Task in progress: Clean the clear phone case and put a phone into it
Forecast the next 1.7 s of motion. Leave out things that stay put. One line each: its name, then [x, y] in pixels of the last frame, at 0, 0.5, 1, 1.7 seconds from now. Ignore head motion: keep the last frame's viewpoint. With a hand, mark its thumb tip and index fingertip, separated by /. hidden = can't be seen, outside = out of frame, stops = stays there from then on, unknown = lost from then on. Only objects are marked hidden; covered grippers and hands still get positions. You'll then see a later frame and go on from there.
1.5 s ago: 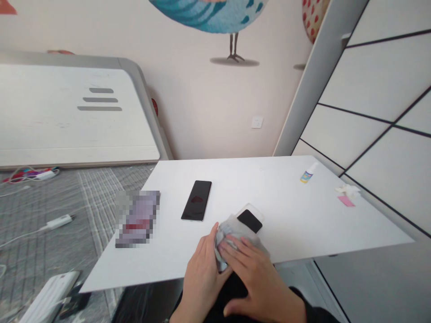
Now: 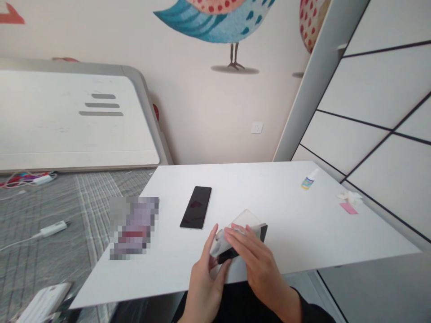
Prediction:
purple-edged smartphone: [241, 244] [237, 239] [242, 229] [237, 250]
gray cleaning cloth: [224, 242] [239, 231] [263, 235] [245, 230]
left hand: [229, 257]/[216, 227] [222, 248]/[222, 235] [223, 239]/[223, 244] [223, 258]/[232, 249]
right hand: [246, 250]/[226, 236] [247, 241]/[242, 224] [260, 228]/[262, 211] [251, 249]/[254, 227]

